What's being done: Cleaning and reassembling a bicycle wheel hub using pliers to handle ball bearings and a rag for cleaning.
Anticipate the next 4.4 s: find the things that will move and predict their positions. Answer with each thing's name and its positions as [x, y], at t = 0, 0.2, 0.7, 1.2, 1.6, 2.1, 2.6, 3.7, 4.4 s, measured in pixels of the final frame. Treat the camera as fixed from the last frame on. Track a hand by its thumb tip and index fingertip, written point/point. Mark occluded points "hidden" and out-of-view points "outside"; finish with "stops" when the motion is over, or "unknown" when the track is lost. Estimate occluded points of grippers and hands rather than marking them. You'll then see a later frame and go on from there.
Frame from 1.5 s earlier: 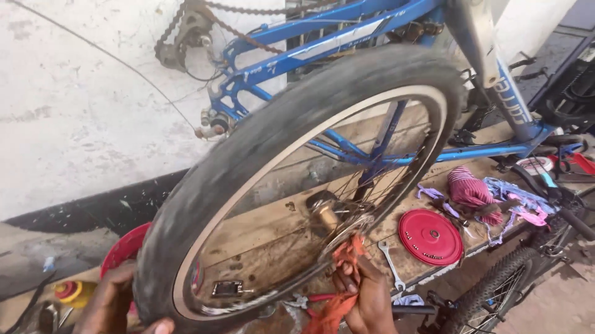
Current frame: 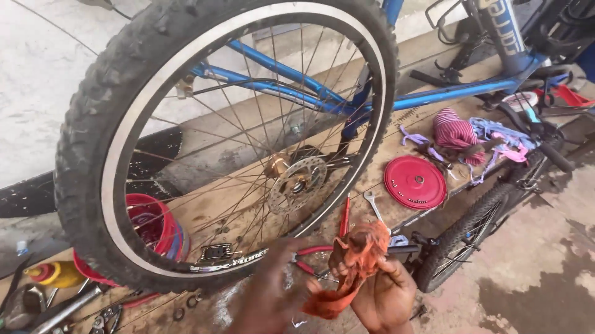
orange rag: [353, 264] [363, 260] [363, 267] [382, 271] [329, 287] [315, 191] [303, 225] [302, 201] [312, 195]
left hand: [316, 281]/[308, 245] [333, 303]/[335, 303] [289, 270]/[296, 275] [297, 282]/[298, 288] [327, 277]/[335, 278] [69, 202]/[42, 196] [90, 165]/[89, 130] [163, 216]/[136, 201] [298, 166]/[294, 172]
right hand: [383, 260]/[357, 242] [396, 257]/[374, 230] [435, 248]/[414, 233] [459, 246]/[454, 236] [326, 286]/[325, 268] [324, 208]/[323, 209] [304, 196]/[303, 205] [319, 206]/[310, 217] [318, 205]/[314, 212]

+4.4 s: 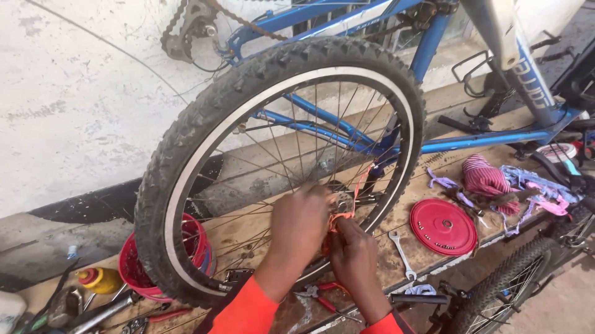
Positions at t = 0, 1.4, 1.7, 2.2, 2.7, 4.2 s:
bicycle wheel with knobby tire and disc rotor: [296, 181] [285, 178] [285, 180] [278, 178] [284, 177] [418, 233]
orange rag: [337, 225] [331, 221] [322, 224] [322, 212] [323, 241] hidden
left hand: [326, 196]/[321, 202] [197, 137]/[171, 127] [195, 139]/[171, 129] [193, 140]/[170, 130] [198, 140]/[172, 130] [181, 306]/[190, 246]
right hand: [341, 236]/[338, 241] [343, 232]/[339, 227] [316, 238]/[315, 228] [321, 227]/[315, 222] [325, 224]/[331, 227] unknown

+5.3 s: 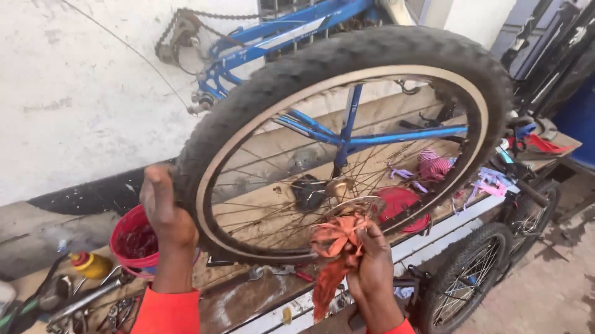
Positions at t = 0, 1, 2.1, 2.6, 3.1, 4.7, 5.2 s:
bicycle wheel with knobby tire and disc rotor: [339, 167] [243, 149] [250, 143] [250, 141] [251, 141] [280, 146] [294, 148]
orange rag: [335, 249] [277, 220] [283, 216] [280, 219] [282, 219] hidden hidden
left hand: [149, 173]/[185, 179] [195, 107]/[172, 122] [189, 89]/[169, 109] [189, 93]/[171, 110] [191, 94]/[171, 110] [17, 82]/[56, 96] [28, 65]/[57, 85]
right hand: [358, 226]/[363, 228] [289, 205]/[280, 205] [286, 195]/[280, 189] [279, 196]/[276, 188] [283, 197]/[281, 186] unknown

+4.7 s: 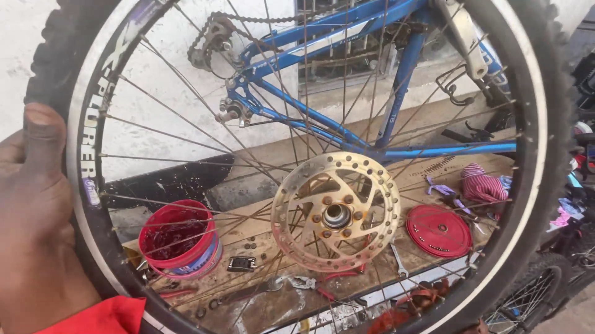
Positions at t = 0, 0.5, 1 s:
bicycle wheel with knobby tire and disc rotor: [311, 172] [328, 180] [304, 182]
left hand: [36, 104]/[83, 112] [42, 90]/[77, 106] [59, 94]/[79, 60]

